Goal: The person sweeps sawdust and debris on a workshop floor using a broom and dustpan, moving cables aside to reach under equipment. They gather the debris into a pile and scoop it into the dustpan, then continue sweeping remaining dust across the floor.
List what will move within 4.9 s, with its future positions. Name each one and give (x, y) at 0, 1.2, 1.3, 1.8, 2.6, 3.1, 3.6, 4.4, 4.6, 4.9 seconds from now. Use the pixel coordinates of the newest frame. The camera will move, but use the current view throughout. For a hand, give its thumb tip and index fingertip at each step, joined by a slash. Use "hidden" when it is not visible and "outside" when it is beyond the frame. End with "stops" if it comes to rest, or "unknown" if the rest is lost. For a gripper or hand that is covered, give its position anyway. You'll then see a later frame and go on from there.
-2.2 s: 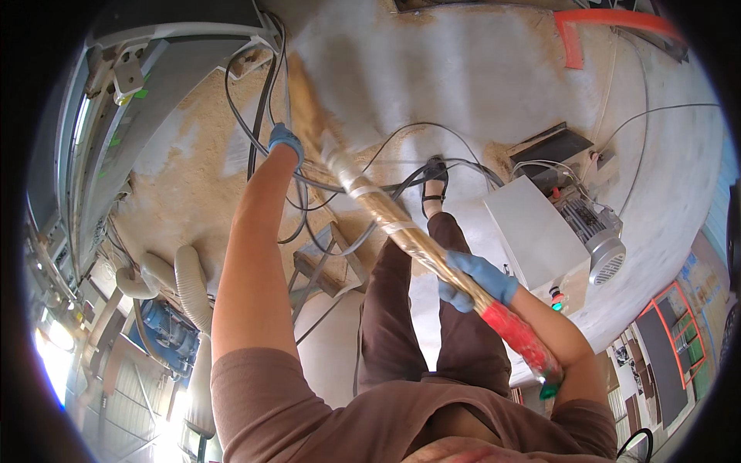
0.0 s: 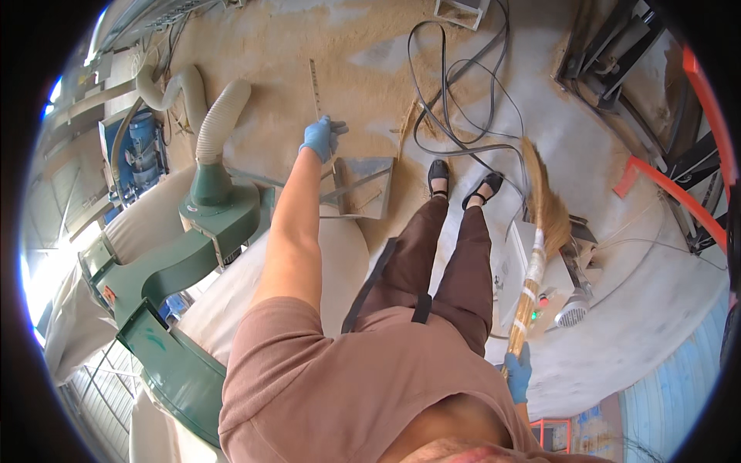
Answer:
straw broom with red taped handle: (534, 272) (502, 253) (506, 250) (498, 240) (479, 235) (493, 227) (490, 176) (420, 150) (479, 177) (430, 169)
bunch of black cables: (463, 104) (487, 111) (496, 106) (466, 129) (575, 142) (564, 135) (559, 131) (540, 121) (538, 121) (530, 122)
long thin pale strip with markings: (317, 106) (478, 105) (506, 102) (441, 126) (586, 150) (571, 136) (565, 125) (542, 122) (539, 120) (530, 120)
left hand: (328, 117)/(343, 123) (486, 105)/(492, 110) (511, 104)/(515, 110) (447, 122)/(455, 129) (597, 167)/(591, 178) (593, 165)/(588, 179) (589, 167)/(582, 182) (569, 157)/(563, 171) (565, 154)/(561, 167) (557, 150)/(555, 164)
right hand: (510, 353)/(525, 338) (500, 320)/(502, 310) (504, 317)/(504, 306) (498, 306)/(496, 297) (472, 282)/(472, 277) (481, 265)/(483, 254) (472, 217)/(479, 204) (430, 209)/(436, 183) (471, 245)/(476, 230) (423, 207)/(420, 203)

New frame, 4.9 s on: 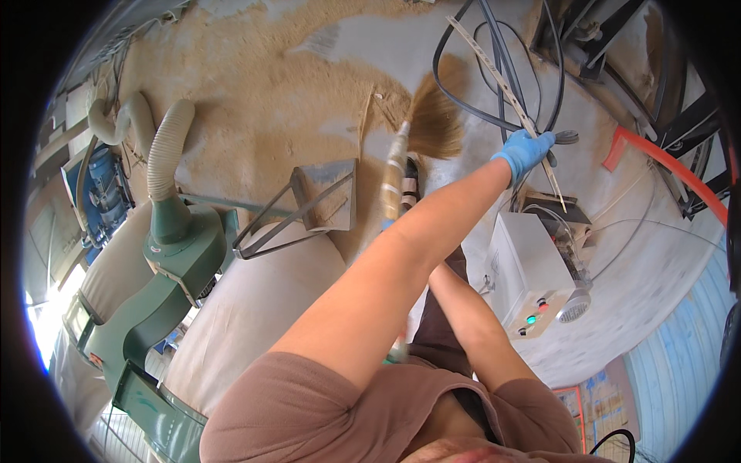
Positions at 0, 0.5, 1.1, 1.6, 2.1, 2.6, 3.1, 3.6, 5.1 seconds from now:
straw broom with red taped handle: (395, 174) (317, 148) (309, 199) (364, 155) (389, 138) (385, 189) (384, 307) (332, 211) (340, 132)
long-handled metal dustpan: (318, 201) (318, 201) (318, 201) (318, 201) (319, 194) (395, 239) (446, 296) (433, 297) (413, 280)
bunch of black cables: (509, 102) (505, 92) (463, 71) stops
long thin pale strip with markings: (513, 102) (499, 105) (387, 45) (198, 246) (240, 240) (338, 362) (406, 407) (426, 417) (386, 413)
left hand: (550, 137)/(548, 153) (537, 134)/(537, 151) (450, 122)/(467, 134) (232, 250)/(228, 247) (269, 253)/(272, 246) (372, 360)/(370, 349) (425, 393)/(424, 386) (439, 397)/(438, 390) (409, 386)/(402, 385)
right hand: (392, 222)/(389, 216) (326, 202)/(325, 188) (350, 249)/(346, 222) (408, 197)/(404, 180) (478, 177)/(467, 161) (476, 199)/(461, 176) (400, 300)/(397, 288) (352, 202)/(355, 189) (364, 84)/(349, 84)

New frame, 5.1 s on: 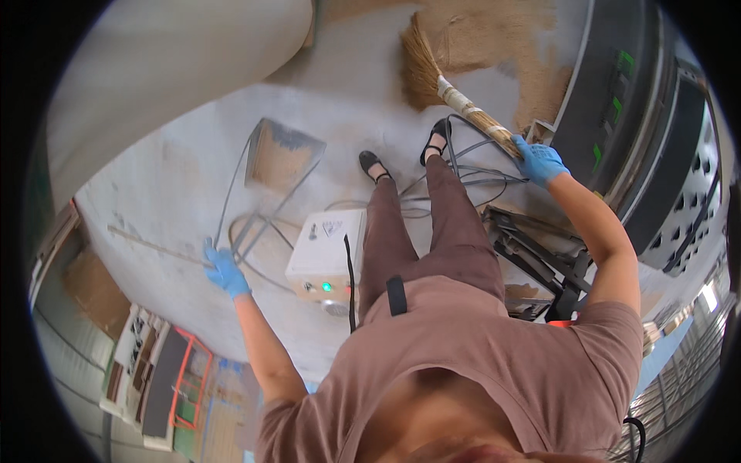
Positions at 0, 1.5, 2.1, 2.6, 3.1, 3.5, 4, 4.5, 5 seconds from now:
straw broom with red taped handle: (477, 118) (412, 17) outside outside outside outside (540, 5) (589, 41) (565, 84)
long-handled metal dustpan: (279, 162) (341, 79) (343, 77) (372, 47) (381, 30) (376, 40) (396, 28) (405, 12) (390, 34)
long thin pale strip with markings: (166, 250) (225, 82) (242, 79) (250, 50) (272, 27) (274, 28) outside outside outside
left hand: (217, 246)/(207, 237) (265, 105)/(269, 106) (277, 103)/(279, 105) (299, 65)/(301, 69) (315, 44)/(315, 51) (320, 45)/(317, 53) (330, 15)/(327, 24) outside/(336, 1) outside/(324, 5)
right hand: (519, 157)/(516, 140) (440, 33)/(439, 36) outside outside outside outside (568, 64)/(570, 59) (595, 97)/(608, 97) (561, 133)/(570, 126)

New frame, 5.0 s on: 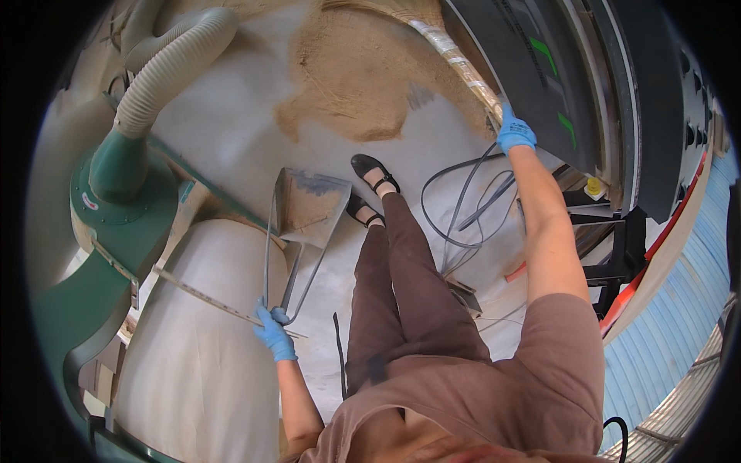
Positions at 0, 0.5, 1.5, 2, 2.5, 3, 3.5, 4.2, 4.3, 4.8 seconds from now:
straw broom with red taped handle: (461, 66) (487, 140) (448, 185) (473, 202) (352, 174) (404, 210) (322, 222) (392, 172) (407, 131) (414, 32)
long-handled metal dustpan: (308, 213) (324, 196) (326, 205) (314, 199) (303, 193) (289, 194) (280, 218) (285, 181) (287, 174) (291, 146)
long thin pale strip with markings: (218, 303) (214, 283) (216, 268) (216, 247) (206, 233) (189, 253) (195, 269) (199, 193) (198, 186) (187, 156)
left hand: (259, 305)/(262, 297) (260, 294)/(262, 285) (258, 287)/(262, 277) (255, 274)/(259, 268) (250, 254)/(252, 253) (237, 267)/(241, 266) (239, 284)/(242, 282) (245, 211)/(251, 215) (245, 201)/(250, 206) (241, 176)/(245, 183)
right hand: (505, 129)/(507, 105) (494, 206)/(502, 192) (449, 255)/(450, 241) (458, 261)/(461, 252) (337, 225)/(337, 225) (410, 289)/(410, 279) (304, 255)/(304, 255) (418, 246)/(419, 224) (446, 212)/(446, 180) (425, 81)/(432, 58)

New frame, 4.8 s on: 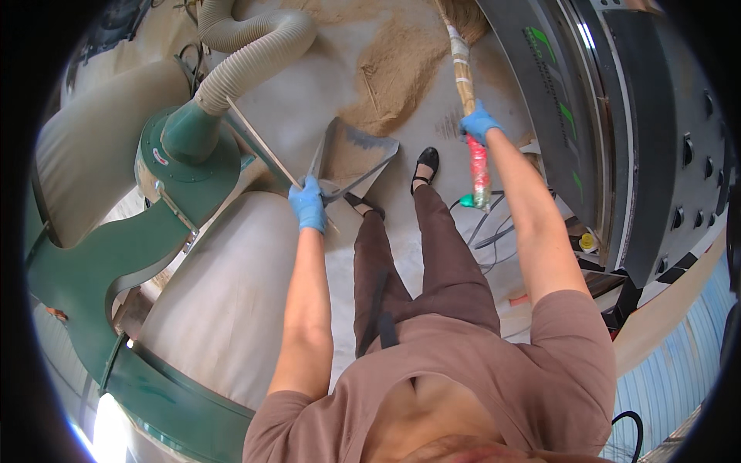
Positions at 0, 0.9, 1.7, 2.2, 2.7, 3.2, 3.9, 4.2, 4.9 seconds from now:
straw broom with red taped handle: (464, 83) (438, 135) (486, 133) (453, 162) (472, 208) (467, 268) (461, 195) (482, 214) (496, 155)
long-handled metal dustpan: (352, 161) (379, 85) (360, 100) (336, 120) (345, 113) (367, 113) (356, 118) (349, 119) (360, 117)
long thin pale strip with markings: (270, 150) (306, 148) (258, 165) (238, 179) (239, 167) (248, 145) (244, 158) (242, 156) (248, 165)
left hand: (310, 175)/(312, 181) (335, 177)/(334, 176) (292, 198)/(293, 192) (274, 210)/(276, 204) (270, 198)/(273, 190) (277, 184)/(278, 177) (274, 190)/(278, 186) (273, 194)/(276, 188) (279, 197)/(283, 189)
right hand: (464, 129)/(475, 107) (473, 208)/(463, 168) (475, 186)/(494, 163) (448, 235)/(465, 205) (450, 264)/(466, 238) (440, 301)/(446, 287) (432, 250)/(451, 231) (448, 253)/(468, 235) (478, 209)/(496, 192)

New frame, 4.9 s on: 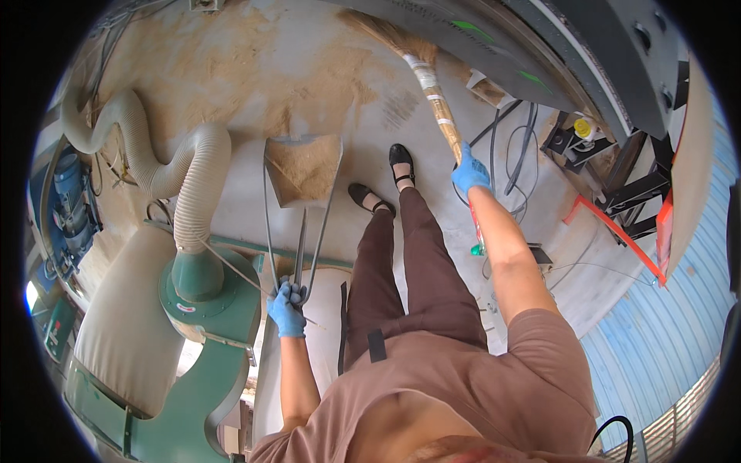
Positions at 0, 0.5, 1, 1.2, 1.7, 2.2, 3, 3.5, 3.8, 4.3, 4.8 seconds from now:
straw broom with red taped handle: (442, 113) (460, 150) (472, 188) (452, 178) (398, 159) (352, 138) (452, 182) (412, 167) (330, 134) (388, 130) (413, 207)
long-handled metal dustpan: (302, 176) (325, 164) (322, 164) (314, 167) (300, 189) (292, 209) (300, 232) (295, 233) (291, 227) (271, 189) (247, 203)
long thin pale strip with markings: (245, 278) (262, 267) (254, 268) (252, 271) (250, 280) (260, 300) (288, 334) (295, 347) (288, 348) (275, 342) (271, 369)
left hand: (286, 286)/(285, 277) (297, 273)/(296, 265) (298, 278)/(296, 271) (297, 282)/(295, 273) (295, 290)/(293, 283) (302, 302)/(299, 296) (329, 327)/(326, 321) (326, 334)/(323, 325) (321, 340)/(317, 329) (304, 329)/(298, 313) (298, 354)/(290, 336)
right hand: (463, 174)/(469, 145) (465, 205)/(466, 197) (474, 267)/(474, 256) (446, 230)/(445, 232) (427, 231)/(428, 225) (373, 187)/(371, 189) (524, 231)/(527, 204) (465, 213)/(466, 192) (375, 172)/(378, 151) (443, 195)/(447, 169) (488, 247)/(484, 229)

